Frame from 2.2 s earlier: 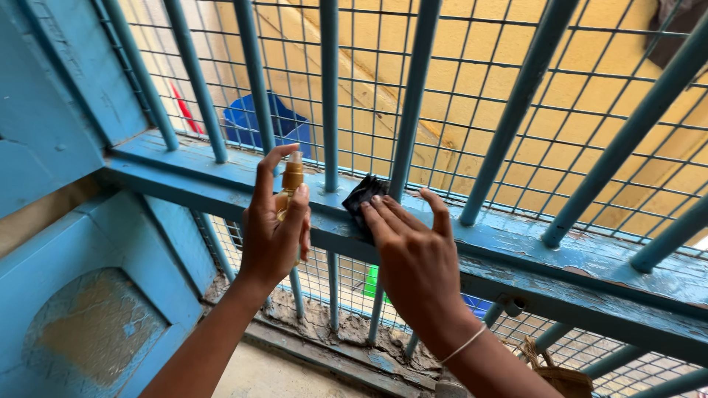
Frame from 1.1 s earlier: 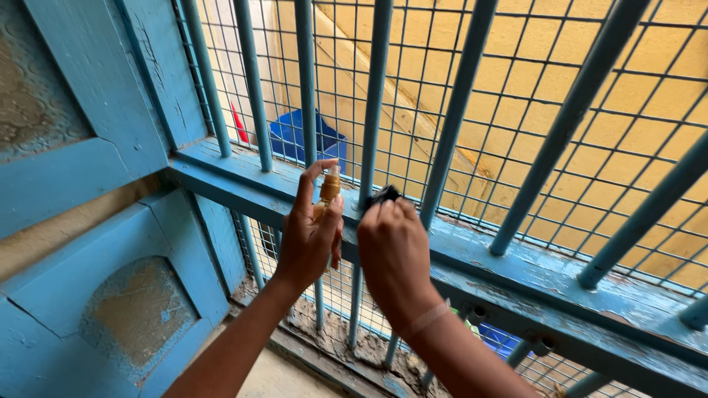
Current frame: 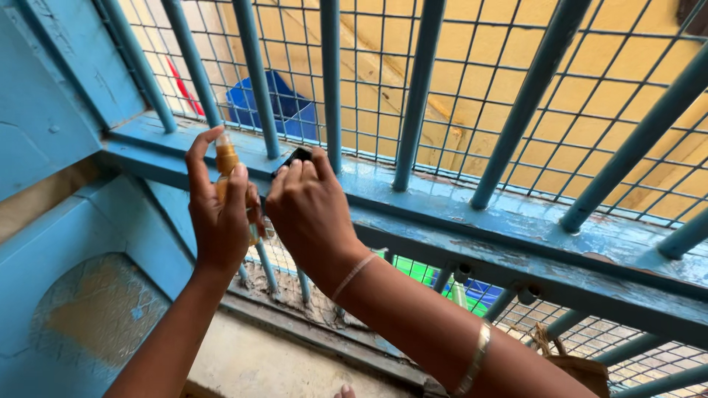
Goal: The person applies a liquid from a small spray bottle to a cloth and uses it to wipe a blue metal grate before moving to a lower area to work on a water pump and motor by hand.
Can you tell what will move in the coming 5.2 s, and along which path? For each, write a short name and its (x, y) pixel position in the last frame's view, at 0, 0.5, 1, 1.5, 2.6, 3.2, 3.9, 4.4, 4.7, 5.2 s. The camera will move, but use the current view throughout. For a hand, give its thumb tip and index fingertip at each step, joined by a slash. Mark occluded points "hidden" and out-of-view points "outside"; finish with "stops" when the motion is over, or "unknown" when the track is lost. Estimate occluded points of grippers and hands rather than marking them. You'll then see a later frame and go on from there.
small spray bottle with gold collar: (233, 186) (231, 181) (226, 180) (227, 176) (296, 135) (290, 134) (290, 135) (289, 139) (274, 143) (231, 166)
small black cloth: (295, 164) (314, 149) (296, 149) (302, 136) (380, 194) (378, 189) (371, 150) (353, 170) (336, 188) (302, 165)
left hand: (242, 168)/(223, 131) (238, 164)/(219, 132) (233, 167)/(216, 134) (236, 161)/(216, 127) (308, 137)/(305, 100) (303, 134)/(292, 94) (303, 138)/(291, 94) (301, 140)/(287, 96) (289, 135)/(276, 93) (237, 153)/(223, 119)
right hand: (282, 181)/(291, 165) (294, 180)/(300, 194) (299, 165)/(307, 186) (288, 152)/(295, 178) (391, 229)/(372, 206) (383, 229)/(372, 198) (354, 158)/(358, 174) (344, 177)/(351, 198) (350, 208)/(327, 197) (306, 183)/(309, 188)

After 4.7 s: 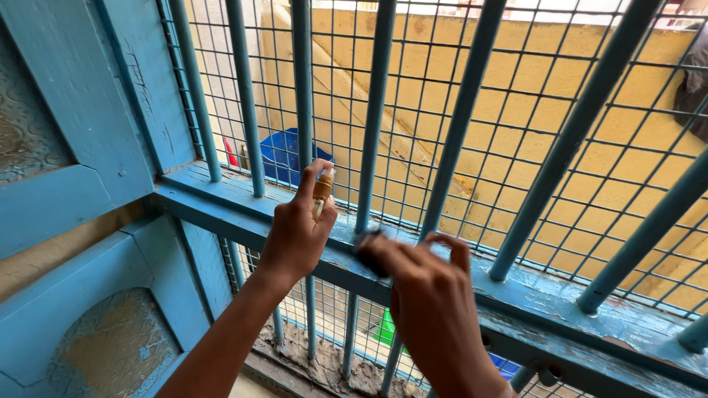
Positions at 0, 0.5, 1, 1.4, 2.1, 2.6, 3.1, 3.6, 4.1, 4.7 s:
small spray bottle with gold collar: (319, 205) (277, 221) (274, 221) (292, 204) (288, 201) (282, 205) (232, 222) (244, 224) (252, 201) (215, 200)
small black cloth: (373, 251) (340, 225) (339, 230) (344, 241) (336, 233) (324, 221) (272, 191) (286, 240) (311, 250) (303, 197)
left hand: (333, 199)/(326, 163) (285, 210)/(276, 180) (286, 214)/(281, 181) (300, 209)/(301, 177) (296, 200)/(288, 169) (291, 201)/(277, 170) (241, 210)/(229, 189) (252, 226)/(258, 192) (264, 203)/(266, 169) (226, 199)/(211, 159)
right hand: (384, 272)/(364, 259) (342, 241)/(343, 247) (333, 250)/(330, 238) (341, 265)/(332, 241) (335, 254)/(329, 236) (327, 237)/(320, 225) (277, 210)/(272, 190) (287, 267)/(286, 261) (318, 277)/(311, 257) (274, 206)/(279, 211)

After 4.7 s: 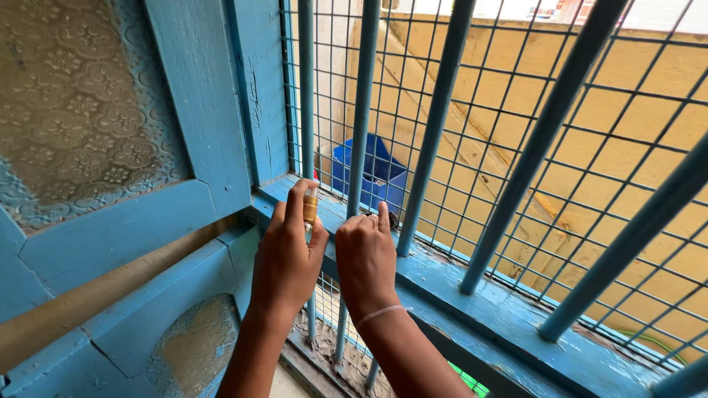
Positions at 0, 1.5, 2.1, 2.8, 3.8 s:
small spray bottle with gold collar: (309, 221) (303, 242) (224, 238) (299, 195) (297, 195)
small black cloth: (388, 221) hidden (337, 205) (320, 205) (324, 209)
left hand: (318, 220)/(309, 178) (318, 228)/(307, 202) (233, 218)/(218, 193) (312, 202)/(302, 155) (319, 203)/(307, 163)
right hand: (359, 229)/(363, 234) (345, 237)/(351, 244) (312, 237)/(319, 243) (335, 262)/(347, 274) (350, 236)/(348, 221)

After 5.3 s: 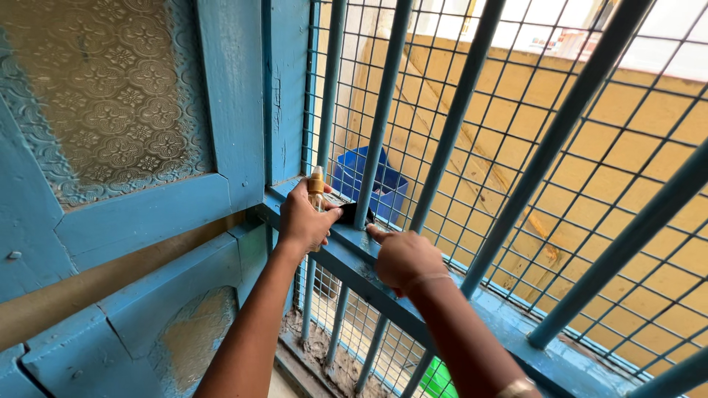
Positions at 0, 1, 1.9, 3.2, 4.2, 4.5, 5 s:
small spray bottle with gold collar: (315, 199) (262, 215) (261, 224) hidden (252, 138) (252, 154) (249, 173)
small black cloth: (354, 214) (347, 200) (285, 177) (331, 219) stops
left hand: (340, 211)/(329, 192) (279, 200)/(275, 202) (243, 206)/(267, 203) (284, 171)/(282, 144) (256, 140)/(255, 103) (254, 147)/(244, 114) (268, 163)/(252, 133)
right hand: (406, 267)/(366, 222) (323, 223)/(344, 191) (280, 187)/(291, 176) (330, 241)/(317, 220) (322, 244)/(313, 220) stops

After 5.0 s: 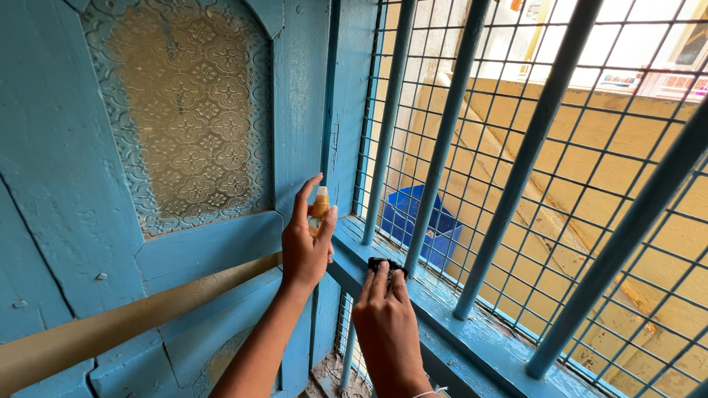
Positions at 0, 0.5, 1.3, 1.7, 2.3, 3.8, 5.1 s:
small spray bottle with gold collar: (317, 219) (316, 229) (329, 207) (327, 209) (308, 228) (293, 238) (315, 238)
small black cloth: (387, 268) (386, 270) (386, 270) (386, 270) (360, 224) (337, 231) (388, 228)
left hand: (336, 211)/(322, 182) (322, 225)/(312, 202) (337, 199)/(329, 174) (334, 201)/(326, 180) (318, 217)/(302, 193) (300, 220)/(281, 199) (324, 224)/(309, 207)
right hand: (381, 294)/(373, 269) (379, 298)/(373, 272) (378, 298)/(374, 270) (378, 297)/(374, 270) (376, 260)/(354, 224) (338, 227)/(329, 218) (373, 242)/(383, 230)

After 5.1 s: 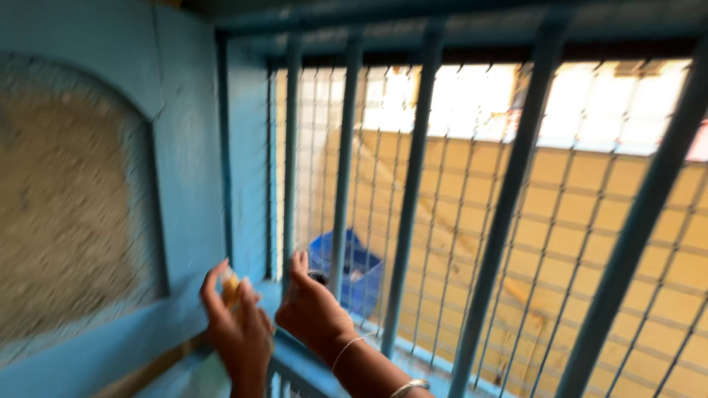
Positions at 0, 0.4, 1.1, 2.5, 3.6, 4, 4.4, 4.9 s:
small spray bottle with gold collar: (234, 302) (261, 304) (276, 312) (270, 288) (258, 387) (247, 386) (228, 392) (250, 371)
small black cloth: (316, 277) (315, 278) (300, 293) hidden (339, 363) (304, 329) (261, 309) (344, 349)
left hand: (244, 284)/(226, 267) (253, 268)/(239, 262) (275, 272)/(270, 268) (294, 277)/(289, 278) (271, 365)/(270, 343) (261, 360)/(256, 348) (243, 365)/(241, 357) (259, 348)/(259, 345)
right hand: (301, 295)/(311, 280) (287, 307)/(309, 300) (329, 311)/(319, 274) (318, 304)/(322, 307) (365, 377)/(354, 365) (299, 361)/(296, 342) (266, 315)/(258, 311) (350, 367)/(333, 355)

